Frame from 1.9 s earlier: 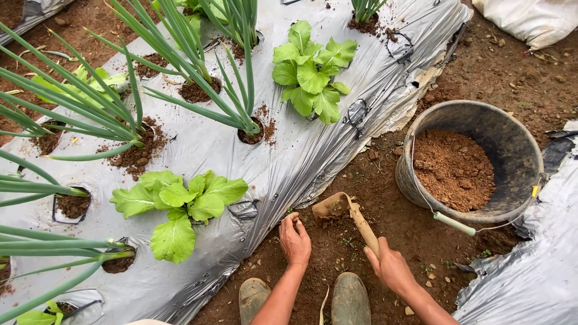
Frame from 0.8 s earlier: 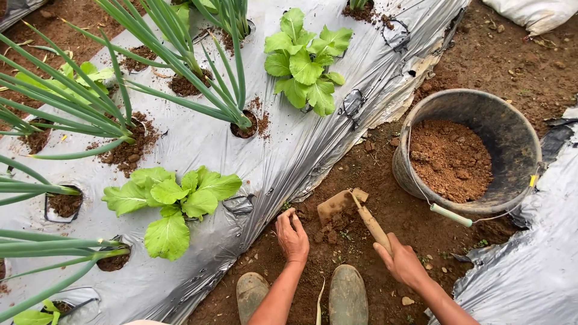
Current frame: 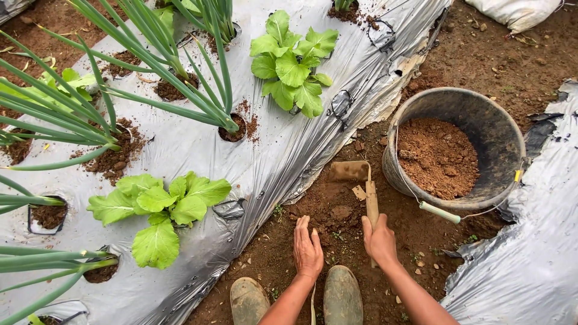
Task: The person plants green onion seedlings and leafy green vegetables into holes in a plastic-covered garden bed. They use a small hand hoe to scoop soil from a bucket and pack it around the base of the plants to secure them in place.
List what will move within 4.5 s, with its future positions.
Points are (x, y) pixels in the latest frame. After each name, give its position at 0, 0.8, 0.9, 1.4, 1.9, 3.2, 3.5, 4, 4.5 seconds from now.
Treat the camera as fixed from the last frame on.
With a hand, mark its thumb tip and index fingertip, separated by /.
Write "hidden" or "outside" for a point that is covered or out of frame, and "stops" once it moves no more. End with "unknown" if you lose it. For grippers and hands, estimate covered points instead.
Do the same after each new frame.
small hand hoe with wooden handle: (371, 200) (359, 208) (363, 206) (355, 227) (346, 214) (386, 213) stops
left hand: (313, 231)/(308, 217) (312, 229)/(309, 215) (313, 228)/(310, 214) (310, 227)/(303, 213) (306, 230)/(300, 216) (329, 221)/(326, 208) (324, 204)/(325, 195) (278, 110)/(283, 102) (283, 96)/(284, 83)
right hand: (365, 221)/(368, 230) (358, 232)/(365, 233) (362, 227)/(367, 232) (357, 252)/(363, 249) (347, 239)/(353, 240) (331, 237)/(336, 208) (331, 234)/(333, 222) (321, 181)/(318, 187) (296, 77)/(288, 72)

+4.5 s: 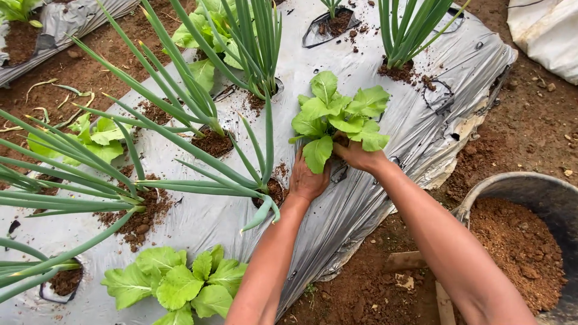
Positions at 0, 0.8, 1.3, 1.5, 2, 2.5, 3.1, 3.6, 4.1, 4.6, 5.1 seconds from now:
small hand hoe with wooden handle: (443, 296) (443, 296) (443, 296) (443, 296) (443, 296) (443, 296) (443, 296) (443, 296) (436, 294) (414, 316) outside
left hand: (326, 161)/(327, 146) (332, 158)/(333, 145) (332, 159)/(329, 149) (333, 157)/(329, 150) (335, 158)/(330, 157) (338, 162)/(342, 147) (409, 269)/(405, 272) (428, 317)/(429, 310) (332, 300)/(332, 292) (349, 320)/(340, 299) outside/(345, 304)
right hand: (341, 140)/(333, 133) (343, 146)/(334, 137) (344, 149)/(344, 143) (337, 142)/(339, 136) (335, 144)/(334, 132) (370, 214)/(374, 215) (481, 323)/(482, 318) (489, 312)/(490, 303) outside outside outside

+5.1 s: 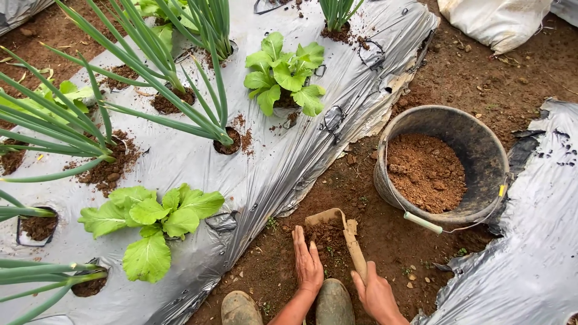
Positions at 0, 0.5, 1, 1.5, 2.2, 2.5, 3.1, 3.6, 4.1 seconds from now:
small hand hoe with wooden handle: (353, 246) (358, 237) (361, 221) stops
left hand: (311, 245)/(299, 228) (312, 242)/(303, 225) (305, 234)/(304, 221) (298, 232)/(300, 224) (225, 154)/(221, 147) (226, 157)/(223, 152) (220, 160)/(219, 153) (214, 158)/(213, 153) (211, 152)/(205, 142)
right hand: (353, 273)/(362, 275) (356, 265)/(364, 267) (313, 262)/(322, 223) (307, 254)/(311, 235) (280, 181)/(282, 182) (232, 118)/(231, 119) (237, 143)/(228, 129) (228, 153)/(230, 139) (230, 135)/(223, 128)

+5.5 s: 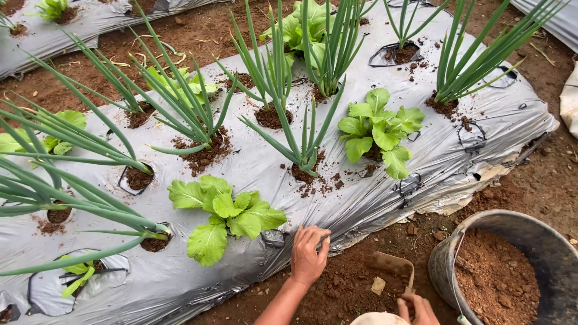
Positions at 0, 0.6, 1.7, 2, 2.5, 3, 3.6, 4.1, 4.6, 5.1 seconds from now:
small hand hoe with wooden handle: (409, 292) (411, 291) outside outside outside outside stops
dark bucket of soil: (508, 274) (508, 274) outside outside outside outside stops
left hand: (327, 237)/(328, 232) (302, 257)/(305, 252) (251, 291)/(259, 289) (230, 294)/(237, 292) (234, 285)/(242, 284) (246, 303)/(252, 300) (219, 297)/(224, 295) (187, 274)/(192, 266) (141, 259)/(142, 252) (135, 255)/(137, 252)
right hand: (394, 300)/(399, 297) outside/(434, 322) outside outside outside outside outside outside outside (146, 267)/(147, 280)

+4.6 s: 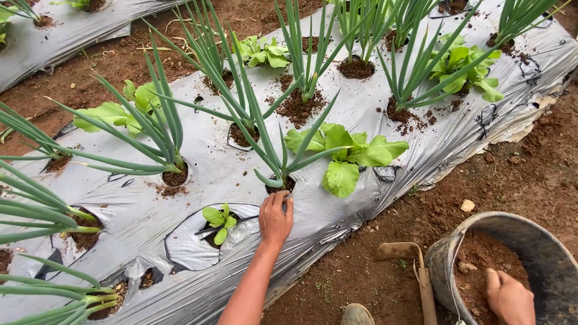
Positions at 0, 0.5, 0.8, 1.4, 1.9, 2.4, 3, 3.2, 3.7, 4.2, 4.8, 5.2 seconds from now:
left hand: (290, 200)/(288, 195) (279, 199)/(277, 198) (279, 203)/(277, 201) (272, 200)/(270, 195) (280, 200)/(279, 201) (433, 262)/(427, 249) (455, 279)/(442, 253) (455, 284)/(443, 251) (272, 254)/(259, 255) (205, 245)/(206, 232) (205, 260)/(205, 258) (208, 261)/(215, 255)
right hand: (489, 268)/(492, 278) (318, 195)/(323, 205) (287, 170)/(288, 177) (287, 202)/(292, 193) (309, 204)/(314, 208) (464, 268)/(470, 265) (446, 287)/(454, 285) (452, 284)/(461, 282) (441, 241)/(443, 258) (236, 240)/(245, 247) (218, 261)/(226, 267) (215, 241)/(224, 246)

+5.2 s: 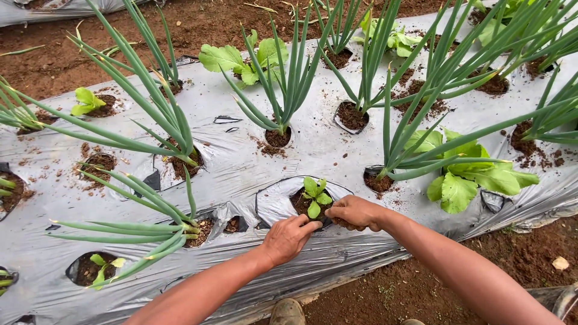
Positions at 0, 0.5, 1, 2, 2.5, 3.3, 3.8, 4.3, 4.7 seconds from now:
small hand hoe with wooden handle: outside outside outside outside outside outside outside outside (503, 309)
left hand: (310, 230)/(317, 226) (317, 227)/(312, 223) (322, 229)/(318, 228) (306, 221)/(300, 213) (301, 224)/(304, 217) (348, 234)/(341, 231) (429, 263)/(425, 258) (460, 273)/(455, 274) (449, 266)/(448, 267)
right hand: (328, 213)/(335, 221) (331, 208)/(336, 217) (327, 209)/(332, 218) (300, 199)/(304, 204) (320, 205)/(317, 209) (368, 229)/(371, 227) (478, 324)/(488, 309) outside (483, 314)/outside

